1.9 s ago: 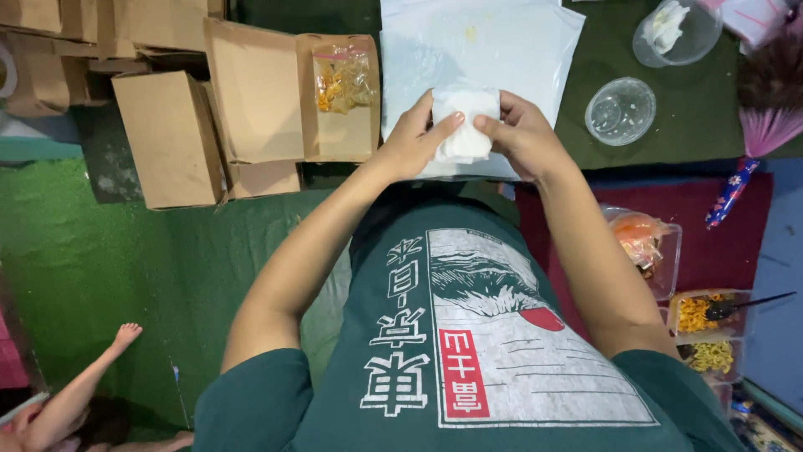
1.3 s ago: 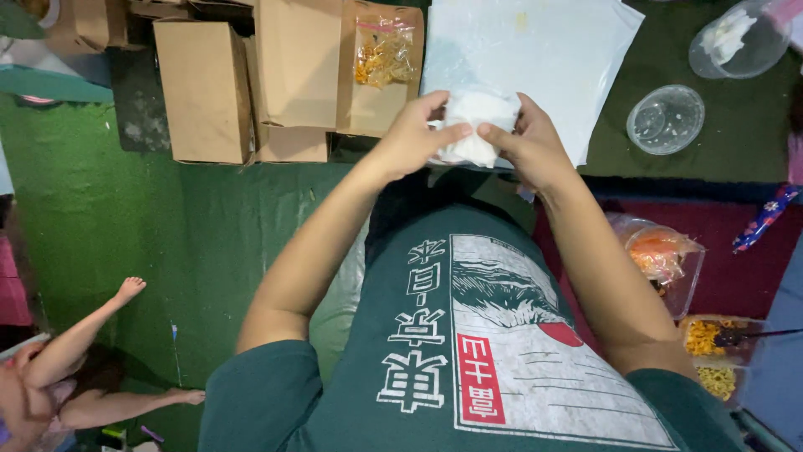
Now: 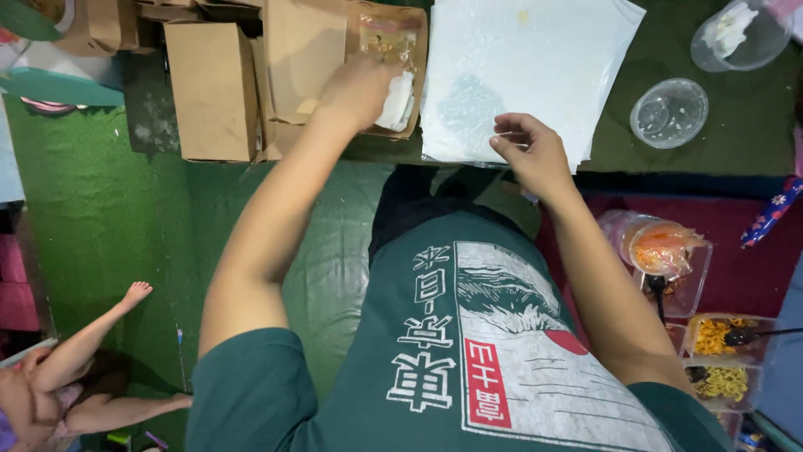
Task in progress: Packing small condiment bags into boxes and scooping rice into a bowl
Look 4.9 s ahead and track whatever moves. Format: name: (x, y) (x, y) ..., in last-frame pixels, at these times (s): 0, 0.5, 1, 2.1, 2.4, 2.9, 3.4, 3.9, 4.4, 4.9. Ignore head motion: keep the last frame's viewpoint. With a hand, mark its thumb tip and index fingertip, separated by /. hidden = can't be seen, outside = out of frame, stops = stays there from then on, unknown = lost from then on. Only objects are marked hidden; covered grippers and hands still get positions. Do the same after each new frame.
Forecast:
white wrapped rice packet: (391, 100) (389, 102) (370, 92) (370, 92) hidden hidden hidden hidden hidden hidden
brown cardboard meal box: (376, 70) (376, 70) (362, 64) (370, 56) (375, 53) (376, 52) (373, 57) stops
left hand: (377, 89)/(400, 77) (386, 108)/(399, 75) (333, 96)/(320, 57) (340, 118)/(348, 86) (375, 114)/(388, 95) (383, 119)/(392, 113) (381, 127)/(389, 117) (393, 108)/(394, 112) (397, 140)/(407, 102) (384, 133)/(401, 115)
right hand: (494, 141)/(495, 124) (475, 143)/(478, 120) (430, 124)/(435, 84) (416, 104)/(415, 66) (421, 105)/(419, 66) (424, 96)/(421, 45) (423, 65)/(414, 6) (418, 64)/(415, 16) (411, 90)/(418, 54) (406, 54)/(404, 7)

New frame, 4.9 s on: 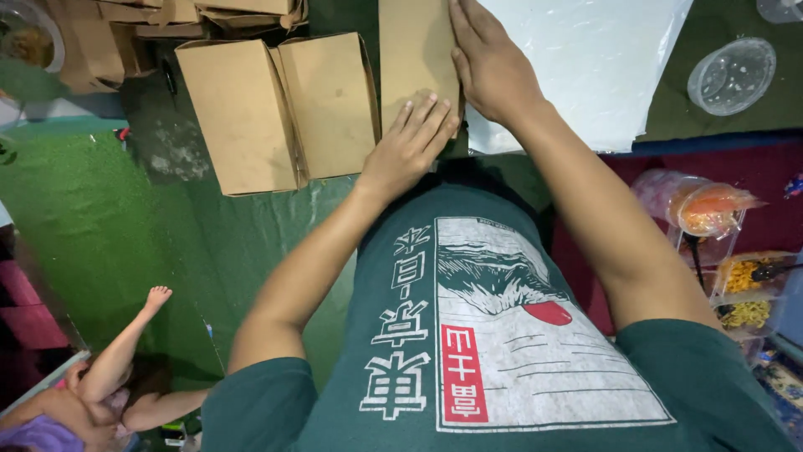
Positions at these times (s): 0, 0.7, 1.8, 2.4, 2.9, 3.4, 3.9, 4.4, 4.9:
brown cardboard meal box: (419, 63) (420, 61) (435, 55) (342, 101) (329, 104) stops
left hand: (438, 140)/(456, 118) (437, 138)/(453, 121) (293, 182)/(327, 144) (294, 175)/(294, 157) (330, 198)/(321, 165) (480, 162)/(481, 103) (500, 179)/(502, 123) (600, 194)/(629, 151) (709, 138)/(782, 53)
right hand: (458, 50)/outside (452, 96)/(445, 61) (466, 82)/(472, 23) (380, 120)/(383, 61) (364, 127)/(371, 92) (466, 167)/(468, 150) (542, 228)/(547, 215) (615, 263)/(628, 250) (630, 300)/(637, 289)

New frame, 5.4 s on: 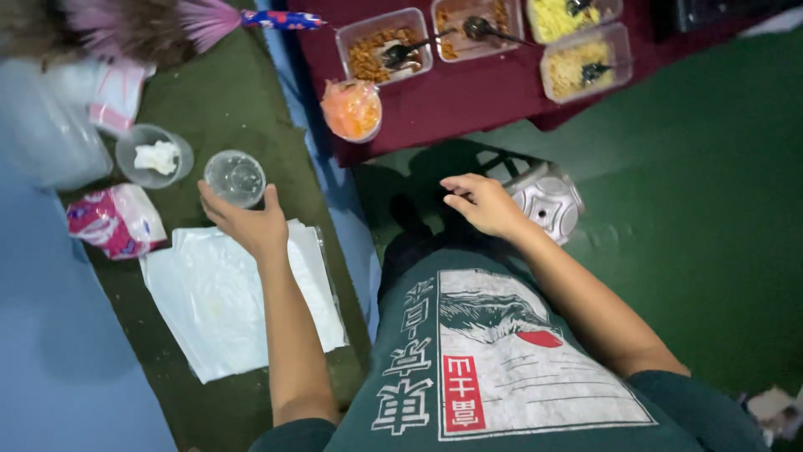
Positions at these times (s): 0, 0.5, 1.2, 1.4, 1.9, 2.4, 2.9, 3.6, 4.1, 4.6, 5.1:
clear round plastic cup: (233, 181) (238, 179) (235, 188) (249, 187) (547, 73) (661, 42) outside outside outside outside outside
left hand: (275, 190)/(204, 184) (276, 188)/(213, 178) (269, 185)/(207, 187) (287, 179)/(221, 192) (578, 87)/(546, 50) (682, 60)/outside outside outside outside outside outside
right hand: (450, 200)/(444, 185) (441, 205)/(437, 189) (492, 200)/(486, 182) (536, 174)/(531, 154) (740, 97)/(740, 70) (762, 78)/(762, 54) outside outside outside outside outside

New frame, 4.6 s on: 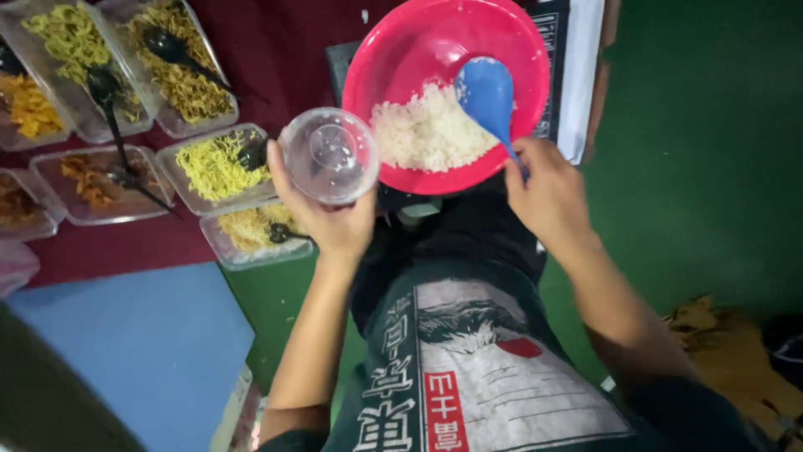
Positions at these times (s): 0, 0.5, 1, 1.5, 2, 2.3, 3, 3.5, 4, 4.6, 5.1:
clear round plastic cup: (329, 157) (334, 186) (361, 170) (372, 164) (374, 156) (375, 159) (419, 198) (391, 191) (389, 174) (391, 176) (402, 186)
blue plastic rice paddle: (488, 100) (526, 98) (496, 91) (467, 78) (451, 82) (445, 100) (454, 87) (469, 96) (489, 69) (477, 85) (437, 93)
left hand: (368, 168)/(267, 154) (373, 186)/(293, 196) (385, 160)/(319, 186) (395, 160)/(347, 175) (398, 153)/(350, 169) (401, 154)/(351, 170) (447, 206)/(359, 187) (417, 196)/(343, 187) (412, 173)/(352, 184) (412, 177)/(352, 184) (428, 188)/(353, 181)
right hand: (506, 164)/(513, 149) (537, 154)/(545, 124) (523, 173)/(522, 144) (508, 160)/(500, 152) (488, 152)/(483, 138) (474, 155)/(478, 169) (504, 193)/(498, 180) (519, 189)/(507, 182) (522, 149)/(522, 141) (501, 146)/(502, 137) (487, 184)/(484, 169)

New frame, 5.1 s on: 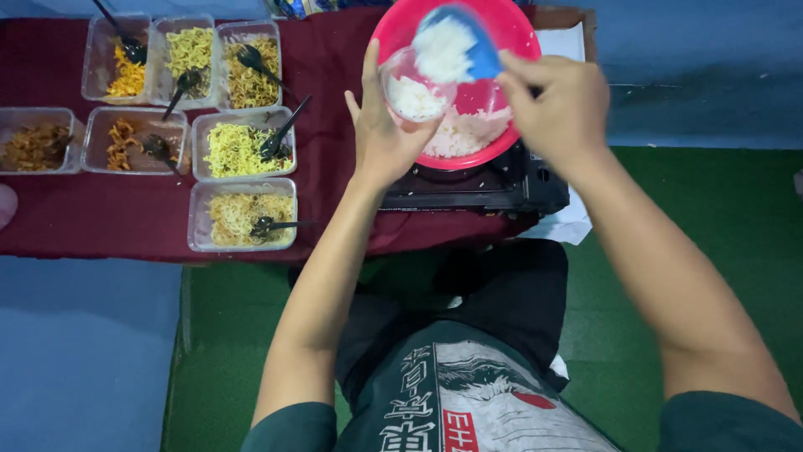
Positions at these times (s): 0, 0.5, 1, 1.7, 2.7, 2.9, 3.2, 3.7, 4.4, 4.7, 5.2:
clear round plastic cup: (417, 87) (416, 104) (419, 114) (428, 116) (413, 170) (408, 185) (423, 255) (422, 260) (437, 279) (438, 273) (443, 269)
blue plastic rice paddle: (459, 45) (440, 92) (448, 75) (441, 101) (453, 143) (434, 191) (440, 253) (452, 261) (458, 292) (459, 283) (459, 280)
left hand: (442, 117)/(373, 44) (443, 132)/(365, 52) (437, 151)/(367, 67) (445, 150)/(398, 79) (409, 206)/(399, 130) (380, 205)/(417, 161) (376, 234)/(434, 220) (385, 240)/(440, 229) (398, 255)/(447, 261) (399, 246)/(446, 255) (401, 249)/(448, 251)
right hand: (502, 78)/(499, 59) (495, 95)/(484, 92) (509, 94)/(495, 87) (510, 129)/(482, 117) (521, 162)/(511, 145) (499, 202)/(491, 183) (489, 268)/(478, 248) (502, 280)/(491, 267) (508, 306)/(495, 301) (507, 300)/(495, 291) (505, 298)/(492, 290)

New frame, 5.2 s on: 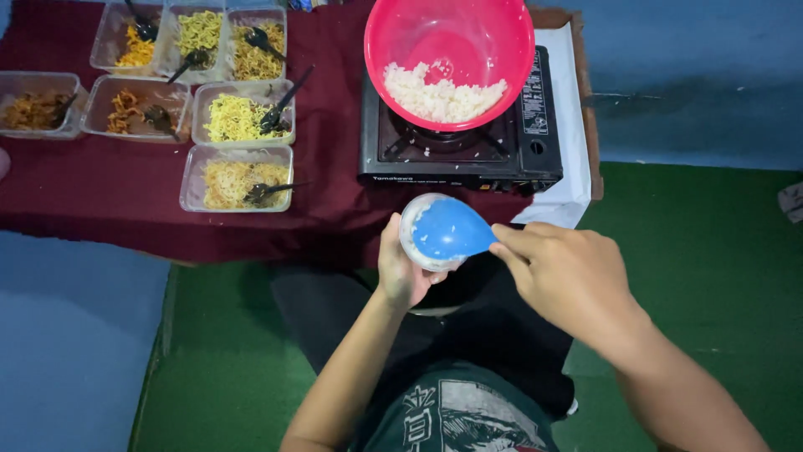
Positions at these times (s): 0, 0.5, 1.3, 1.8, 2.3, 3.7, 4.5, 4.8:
clear round plastic cup: (435, 232) (425, 199) (427, 210) (411, 209) (405, 202) (408, 209) stops
blue plastic rice paddle: (452, 230) (448, 193) (443, 197) (434, 209) (422, 202) (426, 195) (423, 207) (421, 203)
left hand: (393, 209)/(441, 215) (385, 174)/(436, 162) (396, 181)/(445, 180) (371, 196)/(432, 192) (368, 181)/(427, 187) (367, 198)/(426, 192) (369, 192)/(423, 187) (373, 191)/(422, 187)
right hand: (498, 247)/(485, 241) (498, 212)/(490, 196) (490, 209)/(485, 201) (483, 217)/(477, 205) (471, 209)/(464, 200) (474, 206)/(468, 196) (467, 213)/(462, 203) (466, 209)/(460, 203)

